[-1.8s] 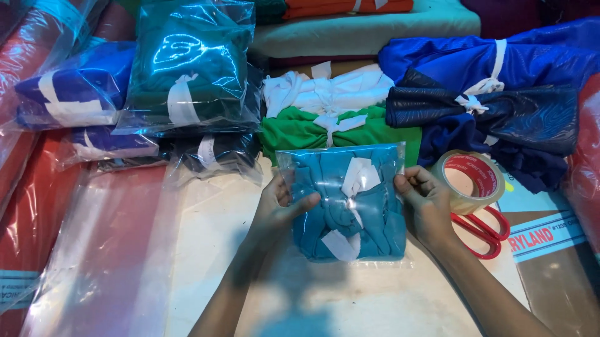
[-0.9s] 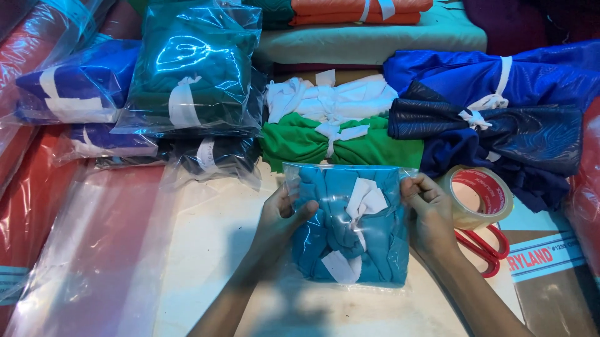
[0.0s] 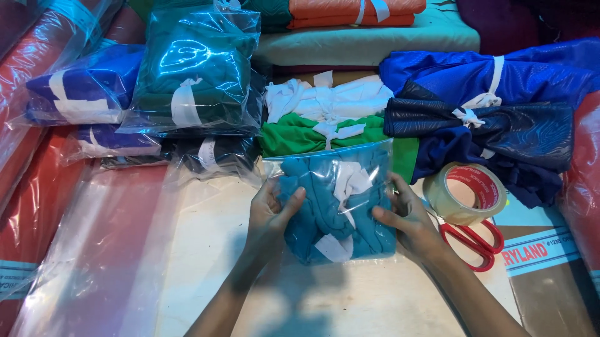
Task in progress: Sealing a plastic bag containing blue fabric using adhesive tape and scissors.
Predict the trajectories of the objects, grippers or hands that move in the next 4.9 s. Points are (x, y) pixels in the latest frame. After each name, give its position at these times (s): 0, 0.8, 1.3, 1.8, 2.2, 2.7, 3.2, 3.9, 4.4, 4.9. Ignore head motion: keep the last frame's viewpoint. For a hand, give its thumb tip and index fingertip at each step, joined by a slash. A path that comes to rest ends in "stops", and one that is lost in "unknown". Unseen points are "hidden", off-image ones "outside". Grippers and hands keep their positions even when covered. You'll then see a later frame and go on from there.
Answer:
clear plastic bag of teal-blue fabric: (336, 203) (338, 198) (339, 193) (340, 193) (339, 192) (338, 193) (337, 195) (340, 226) (342, 230) (341, 233)
left hand: (306, 187)/(298, 174) (317, 206)/(302, 170) (314, 206)/(308, 173) (329, 217)/(319, 179) (329, 218)/(311, 179) (329, 216)/(315, 179) (316, 209)/(311, 185) (315, 205)/(314, 194) (305, 193)/(308, 193) (304, 194)/(309, 198)
right hand: (373, 210)/(377, 171) (384, 205)/(379, 170) (387, 202)/(374, 179) (367, 220)/(372, 176) (365, 218)/(371, 173) (367, 227)/(371, 178) (368, 228)/(374, 172) (396, 204)/(373, 181) (405, 194)/(395, 194) (418, 179)/(405, 169)

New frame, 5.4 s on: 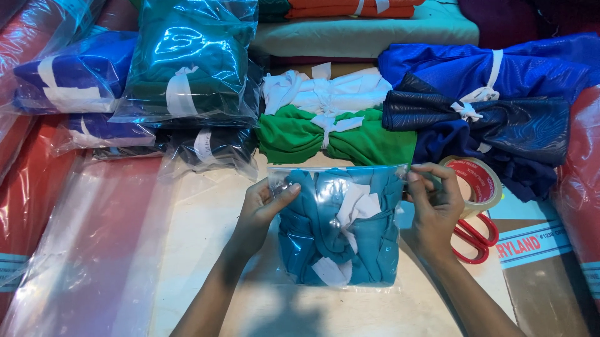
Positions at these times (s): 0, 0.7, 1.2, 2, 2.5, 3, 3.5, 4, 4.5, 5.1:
clear plastic bag of teal-blue fabric: (338, 227) (337, 227) (338, 228) (342, 235) (340, 234) (342, 238) (334, 232) (335, 233) (333, 234) (337, 238)
left hand: (300, 186)/(305, 183) (298, 187)/(302, 184) (299, 187)/(304, 180) (304, 196)/(308, 188) (303, 193)/(306, 184) (305, 198)/(307, 190) (294, 192)/(298, 183) (295, 192)/(299, 182) (294, 192)/(299, 184) (298, 195)/(303, 189)
right hand: (412, 175)/(419, 166) (402, 181)/(402, 172) (417, 175)/(410, 175) (407, 191)/(434, 169) (407, 186)/(426, 169) (413, 190)/(429, 178) (408, 179)/(407, 168) (425, 171)/(420, 168) (412, 178)/(414, 171) (427, 173)/(417, 175)

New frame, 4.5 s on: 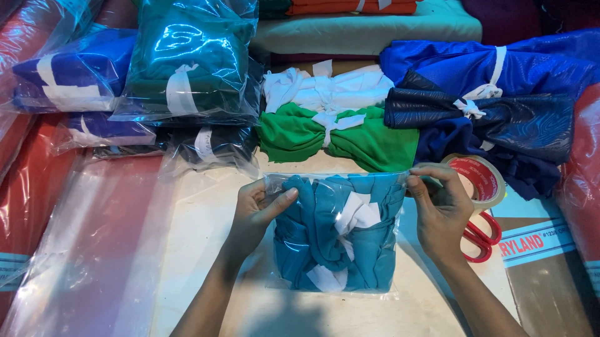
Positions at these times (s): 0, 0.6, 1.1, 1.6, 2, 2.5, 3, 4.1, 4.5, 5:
right hand: (414, 176)/(416, 169) (429, 171)/(419, 173) (422, 171)/(410, 177) (420, 170)/(423, 163) (395, 182)/(400, 183) (407, 177)/(397, 183) (401, 186)/(404, 187) (409, 181)/(399, 188) (410, 180)/(402, 192) (414, 180)/(410, 184)

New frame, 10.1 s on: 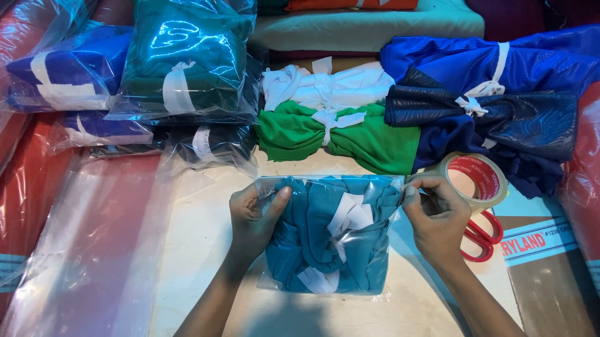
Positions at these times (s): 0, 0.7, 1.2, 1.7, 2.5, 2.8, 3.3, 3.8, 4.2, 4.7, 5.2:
clear plastic bag of teal-blue fabric: (328, 235) (329, 233) (330, 235) (336, 234) (350, 195) (349, 189) (343, 179) (342, 168) (364, 152) (346, 186) (348, 175)
left hand: (289, 186)/(290, 191) (294, 182)/(296, 185) (281, 179)/(292, 192) (274, 164)/(291, 195) (307, 190)/(309, 169) (294, 180)/(305, 169) (314, 198)/(306, 165) (314, 203)/(312, 173) (317, 195)/(277, 146) (275, 176)/(298, 175) (309, 195)/(304, 160)
right hand: (410, 187)/(408, 185) (416, 175)/(398, 172) (409, 177)/(402, 179) (407, 177)/(399, 180) (411, 174)/(394, 163) (390, 193)/(391, 163) (375, 206)/(373, 176) (370, 219)/(371, 166) (379, 217)/(396, 165) (380, 213)/(397, 161) (390, 196)/(391, 152)

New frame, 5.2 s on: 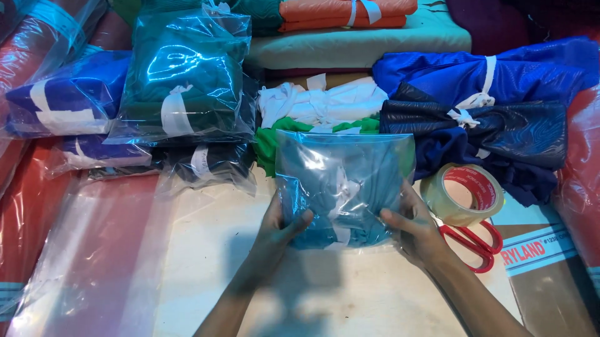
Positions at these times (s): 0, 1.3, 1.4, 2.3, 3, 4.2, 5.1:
clear plastic bag of teal-blue fabric: (345, 191) (337, 190) (335, 183) (341, 188) stops
left hand: (308, 213)/(302, 177) (330, 219)/(297, 182) (338, 215)/(299, 175) (337, 223)/(296, 179) (343, 226)/(300, 189) (345, 226)/(301, 188) (337, 221)/(300, 193)
right hand: (387, 212)/(387, 166) (372, 223)/(371, 174) (369, 222)/(379, 172) (352, 226)/(388, 175) (344, 226)/(402, 170) (344, 227)/(410, 169) (346, 222)/(410, 172)

